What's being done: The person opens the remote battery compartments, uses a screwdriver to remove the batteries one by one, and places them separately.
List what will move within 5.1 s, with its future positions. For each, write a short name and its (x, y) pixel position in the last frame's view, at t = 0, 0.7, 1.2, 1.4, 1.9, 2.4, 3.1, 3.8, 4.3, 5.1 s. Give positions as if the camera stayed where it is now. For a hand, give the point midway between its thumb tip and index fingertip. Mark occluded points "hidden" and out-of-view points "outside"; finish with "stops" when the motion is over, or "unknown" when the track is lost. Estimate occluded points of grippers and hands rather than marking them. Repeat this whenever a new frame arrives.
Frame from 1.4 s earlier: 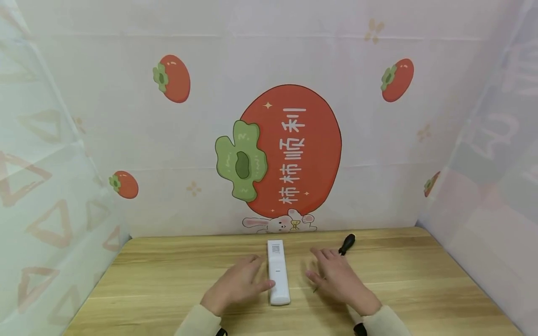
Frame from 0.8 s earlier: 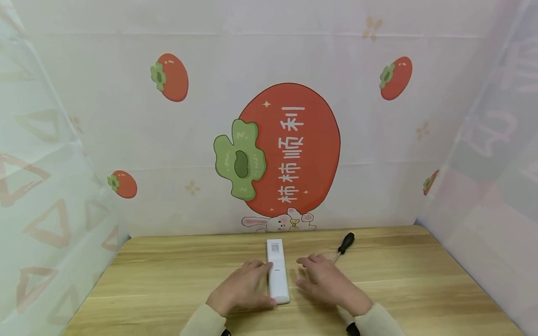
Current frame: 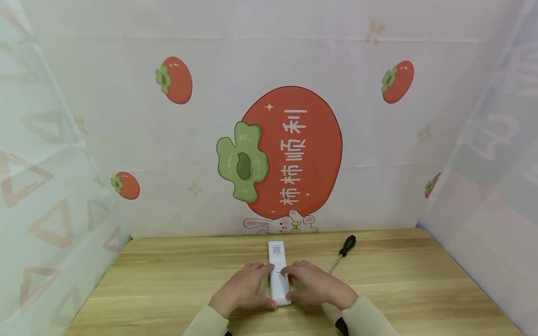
white battery cover: (280, 284) (280, 283) (280, 282) (281, 282) (281, 280) (282, 279) (282, 279) (294, 269) (304, 267) (305, 271)
right hand: (279, 289) (277, 288) (277, 288) (277, 288) (277, 286) (276, 283) (279, 273) (290, 261) (300, 258) (302, 264)

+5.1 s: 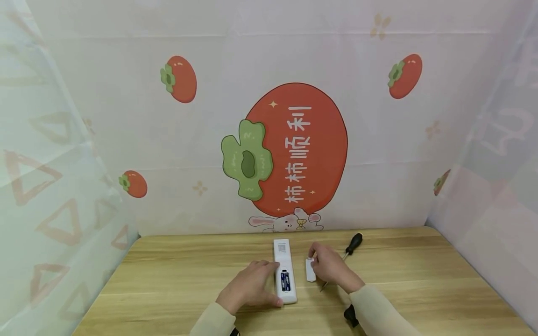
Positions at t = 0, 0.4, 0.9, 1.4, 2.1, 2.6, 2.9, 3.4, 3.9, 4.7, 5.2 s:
black-handled screwdriver: (346, 256) (346, 256) (346, 256) (346, 256) (346, 256) (344, 258) (344, 258) (344, 258) (346, 259) (340, 251) (333, 241)
right hand: (307, 262) (308, 262) (307, 262) (319, 252) (340, 239) (344, 236) (344, 237) (346, 241) (349, 243) (344, 229) (342, 216)

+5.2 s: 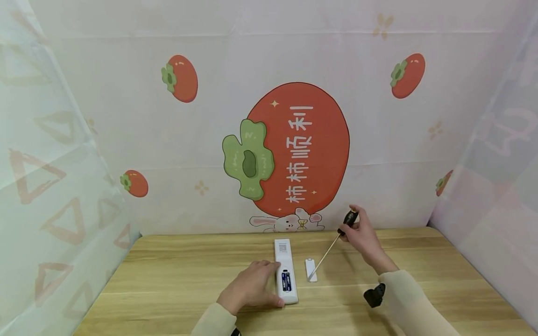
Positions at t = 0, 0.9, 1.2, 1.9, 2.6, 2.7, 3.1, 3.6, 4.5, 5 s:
black-handled screwdriver: (335, 242) (317, 237) (312, 239) (306, 240) (300, 243) (299, 244) (297, 245) (299, 244) (299, 238) (298, 237)
right hand: (343, 216) (324, 209) (316, 211) (308, 215) (298, 224) (296, 226) (293, 228) (295, 226) (298, 219) (297, 220)

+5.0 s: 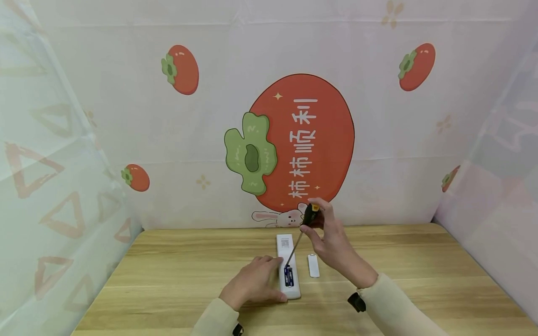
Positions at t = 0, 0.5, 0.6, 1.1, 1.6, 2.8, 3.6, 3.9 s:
black-handled screwdriver: (301, 233) (298, 237) (297, 238) (293, 241) (295, 243) (293, 252) (296, 235) (294, 235)
right hand: (300, 216) (295, 222) (293, 223) (286, 230) (287, 231) (284, 245) (289, 220) (286, 219)

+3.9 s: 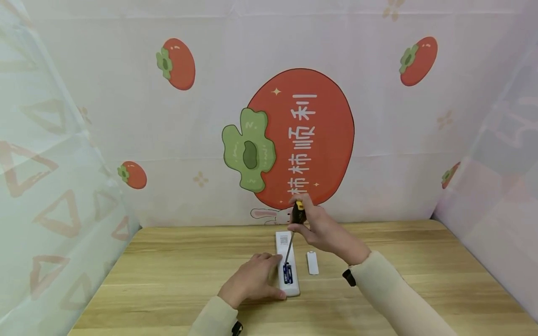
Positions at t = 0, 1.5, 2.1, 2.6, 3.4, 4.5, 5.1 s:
dark blue battery: (286, 274) (291, 268) (291, 268) (291, 267) (291, 264) (289, 259) (289, 259)
right hand: (284, 217) (290, 208) (293, 209) (290, 220) (292, 215) (297, 210) (291, 211)

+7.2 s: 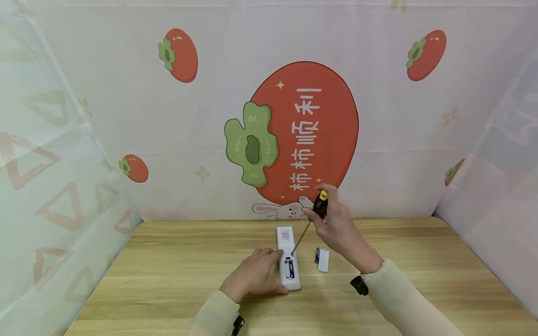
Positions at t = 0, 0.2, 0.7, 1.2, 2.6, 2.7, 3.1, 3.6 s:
black-handled screwdriver: (309, 222) (309, 222) (310, 226) (308, 233) (302, 234) stops
right hand: (306, 202) (306, 202) (305, 206) (301, 213) (293, 216) stops

